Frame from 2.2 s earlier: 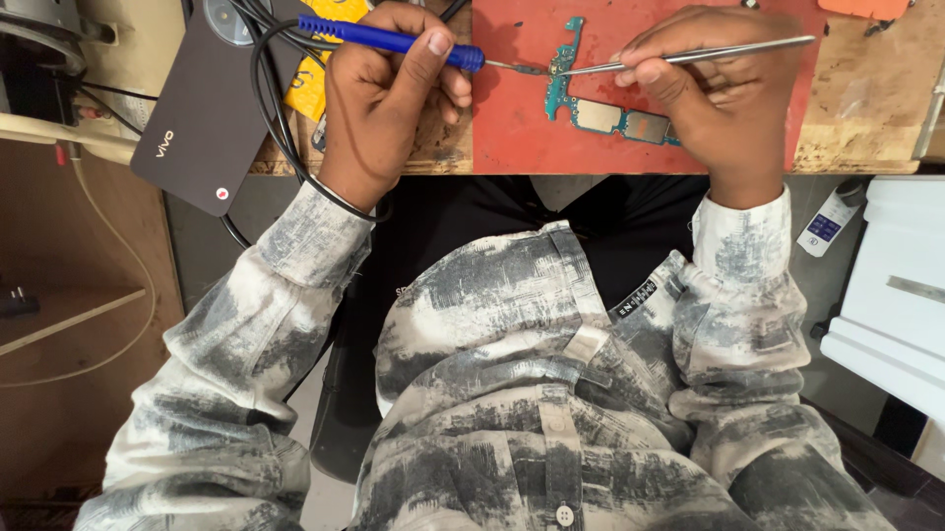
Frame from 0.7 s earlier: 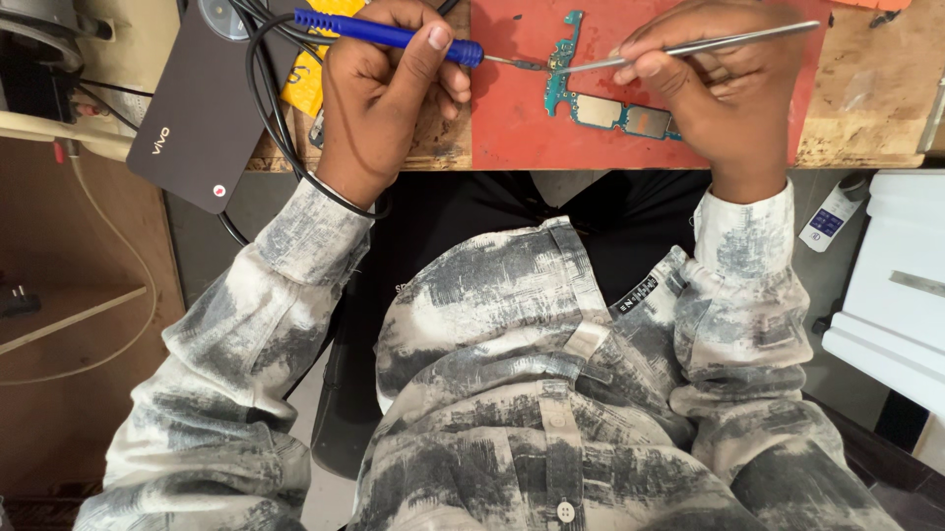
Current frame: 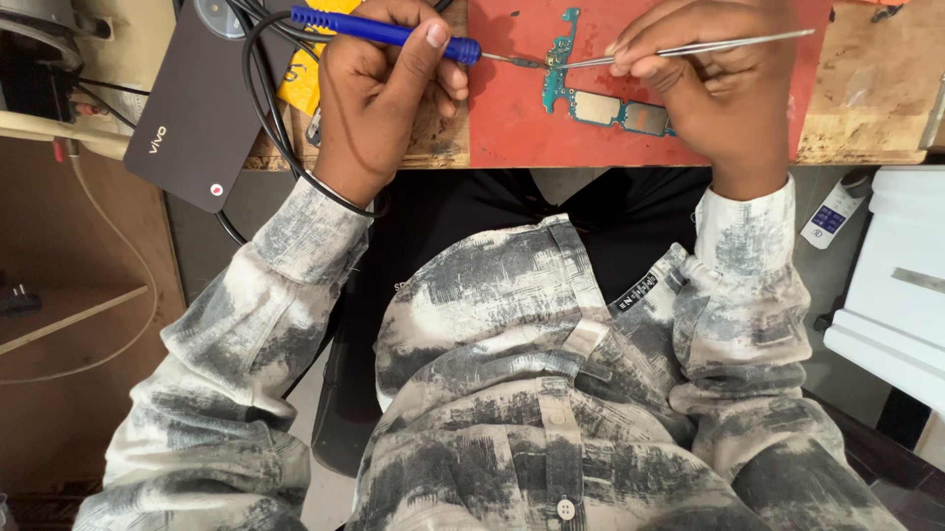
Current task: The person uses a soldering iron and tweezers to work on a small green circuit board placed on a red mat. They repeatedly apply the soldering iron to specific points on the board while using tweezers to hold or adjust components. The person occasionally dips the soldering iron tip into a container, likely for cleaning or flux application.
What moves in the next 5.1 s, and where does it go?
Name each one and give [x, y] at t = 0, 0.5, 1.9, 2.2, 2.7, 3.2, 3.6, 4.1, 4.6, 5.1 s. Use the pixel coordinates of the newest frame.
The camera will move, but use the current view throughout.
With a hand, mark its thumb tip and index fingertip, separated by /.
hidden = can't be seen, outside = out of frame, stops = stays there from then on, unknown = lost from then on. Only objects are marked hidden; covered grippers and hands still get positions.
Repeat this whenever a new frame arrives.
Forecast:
metal tweezers: [685, 50] [687, 66] [684, 54] [682, 55] [684, 55] [686, 55] [718, 28] [741, 24] [698, 25] [678, 31]
left hand: [433, 28]/[448, 43] [435, 27]/[450, 44] [426, 21]/[451, 61] stops
right hand: [642, 54]/[640, 67] [668, 64]/[635, 83] [635, 71]/[630, 63] [627, 71]/[625, 62] [634, 71]/[632, 64] [649, 68]/[641, 66] [681, 42]/[679, 51] [682, 30]/[676, 38] [659, 43]/[674, 58] [647, 54]/[642, 41]

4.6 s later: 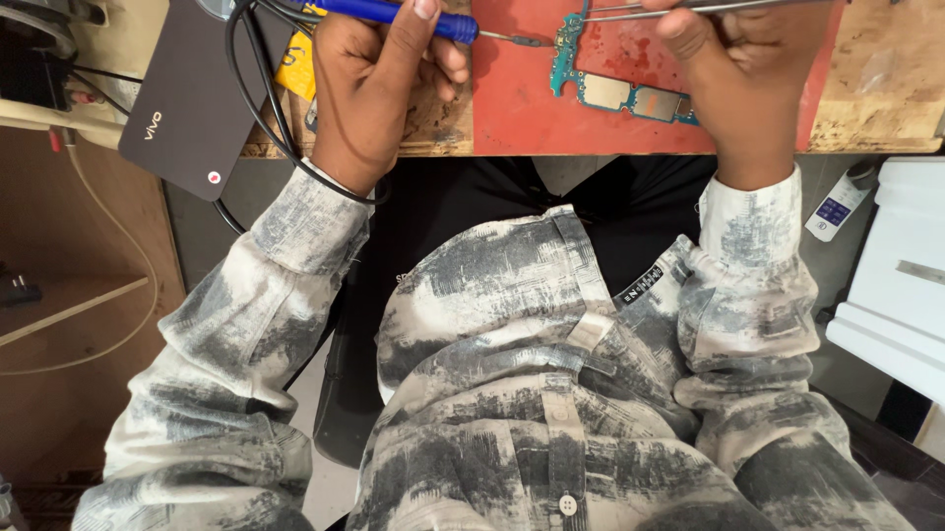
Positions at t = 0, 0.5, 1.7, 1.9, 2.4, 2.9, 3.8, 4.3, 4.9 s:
blue soldering iron: [409, 16] [410, 15] [414, 13] [413, 12] [405, 15] [413, 16] [414, 17] outside outside
metal tweezers: [709, 6] [689, 11] [702, 23] [703, 20] [706, 17] [706, 22] [708, 21] [719, 10] [683, 2]
left hand: [424, 0]/[453, 46] outside/[455, 45] outside/[456, 41] outside/[454, 37] outside/[444, 17] [435, 4]/[448, 16] [433, 1]/[451, 16] outside unknown
right hand: [667, 26]/[683, 42] [656, 36]/[651, 24] [658, 41]/[650, 36] [659, 39]/[649, 35] [645, 28]/[648, 28] [641, 31]/[646, 30] [643, 31]/[647, 29] [658, 27]/[657, 13] [629, 30]/[628, 16]

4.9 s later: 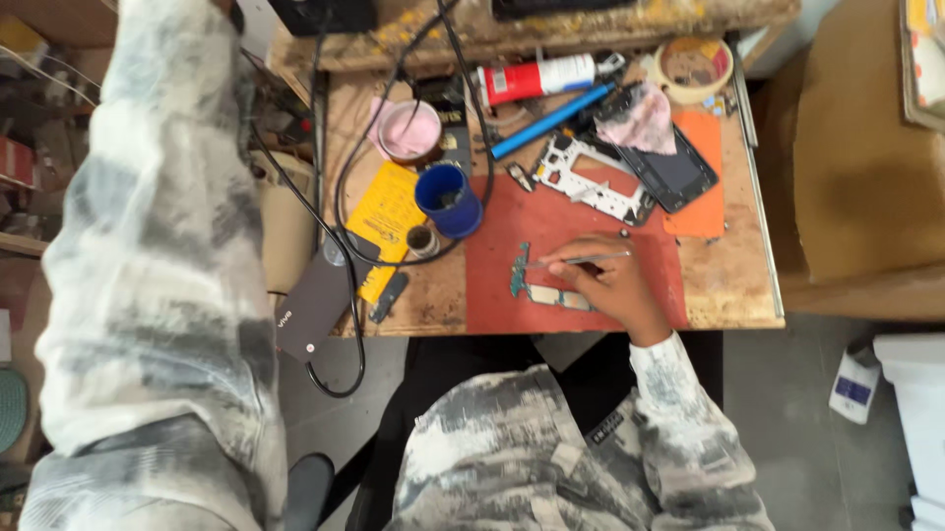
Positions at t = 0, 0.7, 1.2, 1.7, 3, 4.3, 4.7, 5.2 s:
blue soldering iron: [395, 233] [363, 200] [397, 214] [397, 223] [356, 207] [443, 269] stops
metal tweezers: [582, 260] [591, 250] [587, 245] [590, 248] [592, 246] stops
left hand: outside/[366, 15] [362, 183]/[372, 196] [400, 210]/[397, 210] [403, 220]/[397, 217] [338, 196]/[364, 202] [443, 273]/[452, 265] stops
right hand: [555, 272]/[554, 265] [563, 256]/[560, 250] [562, 253]/[560, 247] [563, 254]/[562, 249] [564, 253]/[562, 247] [575, 250]/[573, 246] stops

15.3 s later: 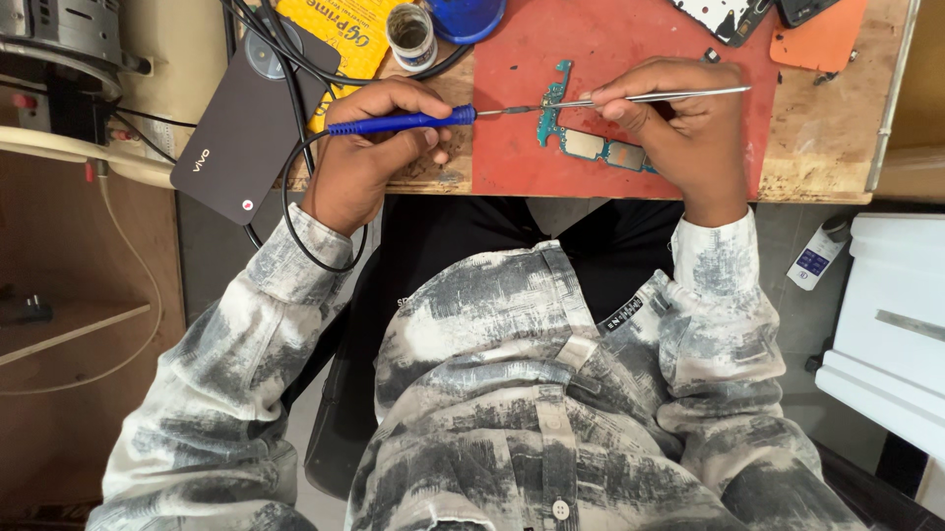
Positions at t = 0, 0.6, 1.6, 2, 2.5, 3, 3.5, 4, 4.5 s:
blue soldering iron: [430, 119] [431, 119] [373, 86] [306, 61] [343, 52] [327, 44] [273, 29] [419, 108] [431, 110]
metal tweezers: [650, 97] [649, 103] [658, 87] [657, 90] [658, 87] [658, 86] [662, 83] [693, 69] [684, 71]
left hand: [432, 134]/[442, 116] [432, 132]/[441, 117] [373, 97]/[381, 76] [321, 57]/[323, 49] [364, 55]/[363, 49] [347, 43]/[346, 38] [286, 17]/[298, 13] [421, 114]/[432, 96] [432, 126]/[445, 107]
right hand: [601, 103]/[605, 104] [604, 111]/[613, 120] [614, 95]/[615, 93] [611, 100]/[613, 96] [614, 98]/[613, 90] [615, 97]/[612, 89] [620, 93]/[618, 87] [653, 77]/[646, 82] [647, 83]/[638, 83]

